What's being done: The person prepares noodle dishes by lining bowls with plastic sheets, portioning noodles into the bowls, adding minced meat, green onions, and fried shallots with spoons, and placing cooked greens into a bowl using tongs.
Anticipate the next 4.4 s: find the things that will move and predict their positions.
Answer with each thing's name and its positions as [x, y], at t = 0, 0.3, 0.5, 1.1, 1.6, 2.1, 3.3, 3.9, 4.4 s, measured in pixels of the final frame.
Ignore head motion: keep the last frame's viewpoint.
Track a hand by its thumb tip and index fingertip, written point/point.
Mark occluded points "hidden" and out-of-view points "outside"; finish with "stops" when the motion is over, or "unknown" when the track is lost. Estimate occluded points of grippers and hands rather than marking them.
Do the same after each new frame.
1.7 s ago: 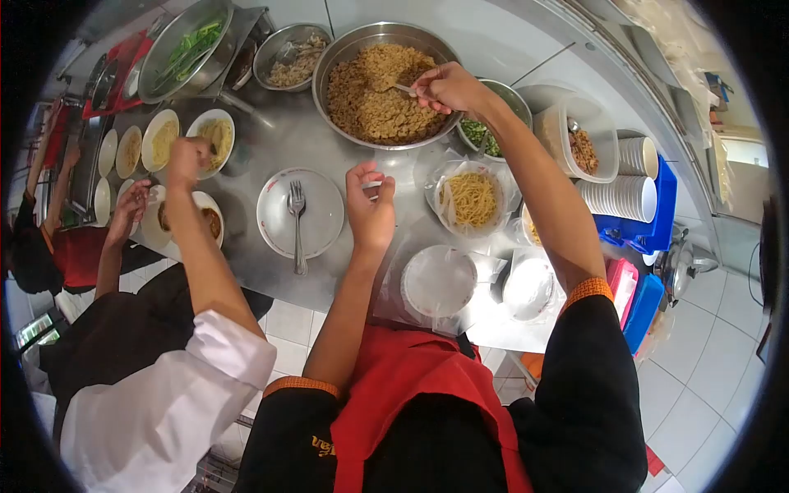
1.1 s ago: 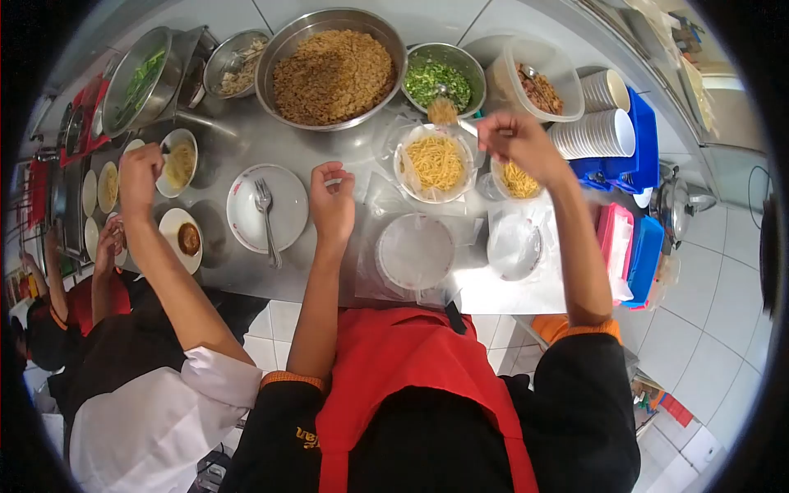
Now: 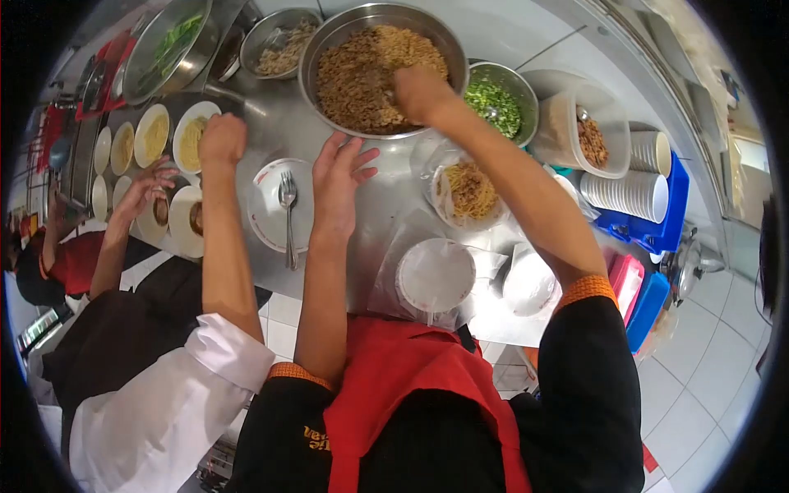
metal meat serving spoon: [392, 95] [390, 85] [398, 78] [494, 192] [506, 149] [401, 94] [584, 219] [504, 109] [412, 96]
left hand: [354, 142]/[348, 132] [355, 146]/[342, 134] [359, 160]/[340, 143] [417, 193]/[410, 177] [452, 308]/[459, 286] [318, 291]/[318, 288] [306, 267]/[308, 267] [244, 227]/[246, 219] [338, 331]/[341, 329]
right hand: [406, 95]/[403, 91] [417, 86]/[409, 94] [419, 87]/[412, 89] [510, 211]/[509, 205] [523, 175]/[519, 170] [418, 98]/[416, 99] [589, 238]/[587, 232] [532, 140]/[527, 132] [418, 91]/[422, 88]

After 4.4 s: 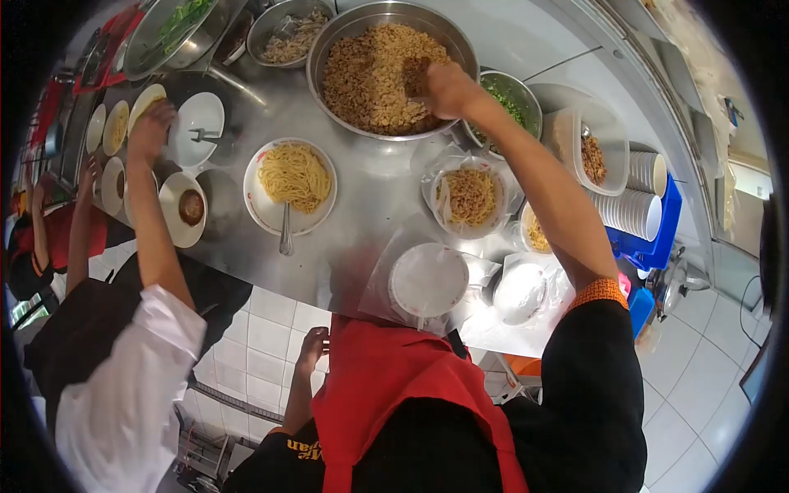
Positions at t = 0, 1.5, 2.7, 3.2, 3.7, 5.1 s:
metal meat serving spoon: [420, 97] [562, 231] [595, 265] [602, 274] [613, 291] [399, 83]
left hand: [323, 331]/[326, 329] [243, 252]/[267, 230] [465, 328]/[481, 323] [413, 352]/[426, 358] [366, 374]/[375, 371] [274, 217]/[269, 199]
right hand: [428, 93]/[431, 91] [568, 254]/[566, 246] [597, 282]/[591, 275] [603, 291]/[597, 286] [612, 306]/[607, 302] [414, 85]/[416, 88]

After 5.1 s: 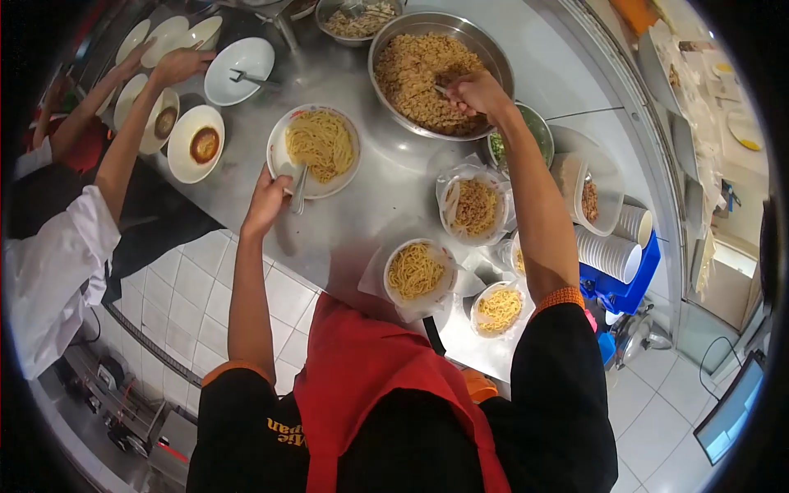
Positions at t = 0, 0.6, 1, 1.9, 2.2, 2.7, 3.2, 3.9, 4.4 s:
metal meat serving spoon: [441, 89] [454, 69] [469, 64] [445, 65] [419, 75] [457, 51] [434, 96] [456, 81] [463, 99]
shallow white bowl with red pattern: [313, 150] [356, 124] [372, 105] [392, 91] [394, 92] [382, 102] [331, 136] [324, 157] [324, 157]
left hand: [290, 174]/[289, 157] [320, 164]/[311, 133] [340, 147]/[328, 122] [358, 126]/[342, 104] [361, 128]/[346, 103] [347, 143]/[335, 114] [301, 182]/[288, 153] [301, 197]/[301, 186] [390, 268]/[395, 262]
right hand: [455, 95]/[454, 98] [470, 94]/[466, 89] [484, 83]/[483, 74] [469, 88]/[465, 83] [459, 105]/[451, 98] [484, 89]/[477, 79] [444, 96]/[440, 101] [469, 95]/[462, 95] [475, 106]/[469, 113]

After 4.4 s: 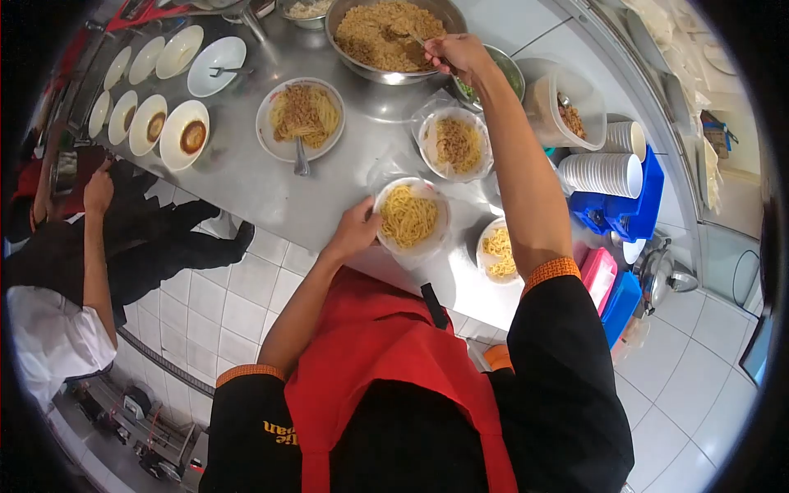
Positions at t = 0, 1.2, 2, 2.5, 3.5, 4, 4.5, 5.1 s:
metal meat serving spoon: [415, 39] [398, 44] [422, 85] [404, 163] [399, 39] [441, 8] outside [404, 37]
plastic-lined white bowl: [411, 216] [382, 159] stops
plastic-lined white bowl: [502, 250] [502, 250] [502, 250] [502, 250] [397, 180] [347, 53] [360, 37] [304, 38]
left hand: [379, 215]/[386, 211] [363, 189]/[349, 172] [358, 191]/[348, 177] [452, 260]/[446, 236] [350, 201]/[348, 170] [307, 81]/[306, 69] [324, 62]/[316, 57] [273, 70]/[264, 67]
right hand: [428, 44]/[425, 50] [410, 40]/[411, 40] [450, 98]/[441, 96] [429, 176]/[423, 172] [414, 39]/[411, 48] [455, 13]/[449, 15] [443, 16]/[438, 12] [419, 39]/[417, 45]

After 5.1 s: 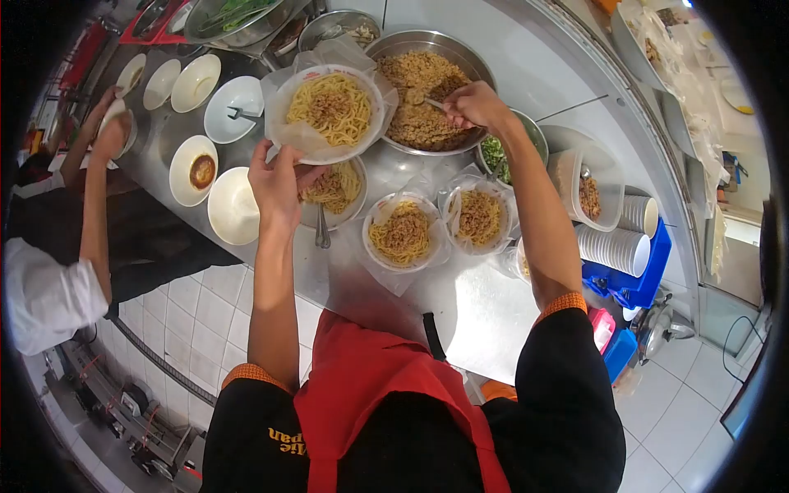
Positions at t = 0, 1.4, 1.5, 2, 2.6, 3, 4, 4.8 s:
metal meat serving spoon: [433, 104] [461, 130] stops
plastic-lined white bowl: [328, 113] [447, 314] [453, 308] [460, 300] stops
steel bowl of chopped green onions: [510, 149] [510, 149] [518, 152] [538, 171] [519, 252] [498, 243] [331, 312] [371, 280]
small metal garnish spoon: [500, 162] [500, 162] [500, 162] [500, 162] [500, 162] [484, 204] [352, 151] [378, 253]
left hand: [295, 148]/[285, 137] [417, 318]/[421, 296] [423, 314]/[428, 289] [439, 299]/[442, 282] [468, 241]/[458, 238] [457, 248]/[446, 251] [303, 333]/[298, 335] [348, 302]/[341, 305]
right hand: [448, 107]/[445, 112] [524, 180]/[531, 184] [524, 181]/[530, 188] [556, 194]/[551, 200] [562, 241]/[566, 238] [511, 269]/[512, 257] [361, 198]/[357, 190] [398, 294]/[390, 289]

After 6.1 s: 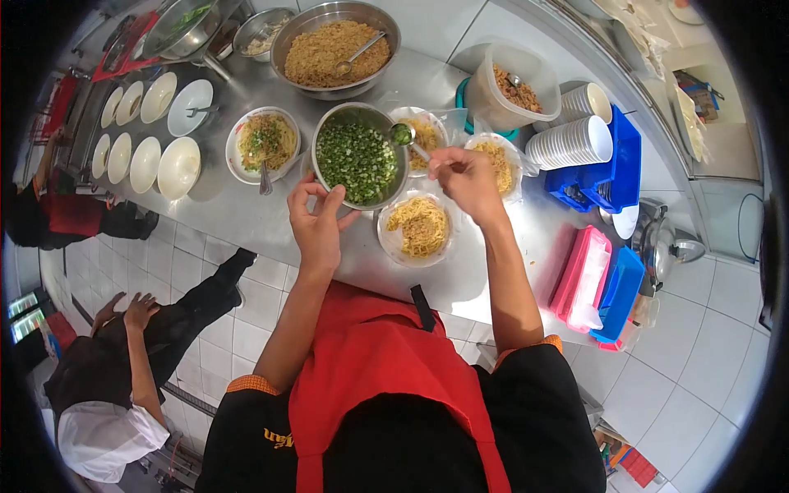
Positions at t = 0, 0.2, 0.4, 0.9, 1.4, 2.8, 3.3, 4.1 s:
steel bowl of chopped green onions: [360, 155] [371, 155] [375, 155] [352, 152] [439, 165] [397, 199] [419, 162] [437, 64]
small metal garnish spoon: [414, 145] [397, 153] [374, 193] [431, 139] [418, 199] [431, 215] [429, 176] [449, 79]
left hand: [341, 188]/[328, 193] [353, 188]/[341, 194] [360, 191]/[347, 197] [335, 187]/[324, 193] [419, 200]/[404, 203] [379, 237]/[367, 243] [384, 192]/[371, 196] [432, 81]/[416, 82]
right hand: [433, 166]/[428, 159] [412, 179]/[406, 170] [395, 198]/[388, 196] [449, 158]/[444, 152] [441, 208]/[434, 202] [456, 244]/[449, 244] [467, 205]/[465, 200] [548, 108]/[548, 105]

